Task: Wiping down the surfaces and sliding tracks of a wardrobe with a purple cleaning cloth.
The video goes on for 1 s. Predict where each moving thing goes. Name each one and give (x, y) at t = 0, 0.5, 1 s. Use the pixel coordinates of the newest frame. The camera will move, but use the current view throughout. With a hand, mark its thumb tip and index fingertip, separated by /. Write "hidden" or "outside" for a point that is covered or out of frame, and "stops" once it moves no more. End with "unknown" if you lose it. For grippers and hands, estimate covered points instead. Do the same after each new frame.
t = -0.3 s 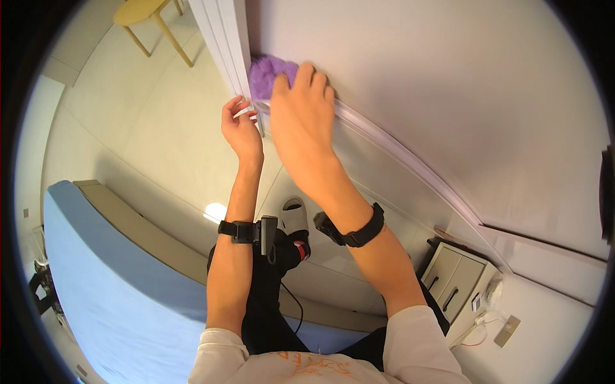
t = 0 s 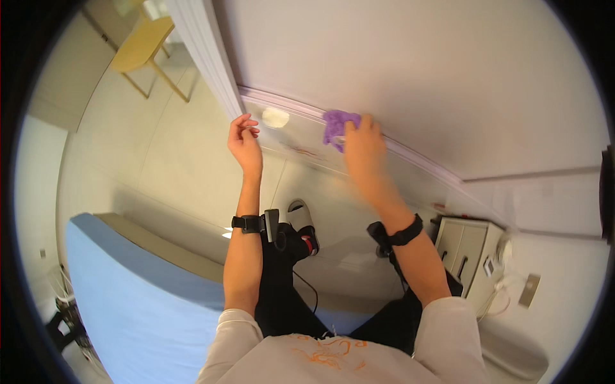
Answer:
purple cleaning cloth: (338, 129) (463, 272) (450, 283)
left hand: (245, 128)/(249, 113) (251, 87)/(266, 75) (351, 124)/(370, 131)
right hand: (354, 136)/(356, 127) (471, 274)/(466, 262) (455, 285)/(449, 272)

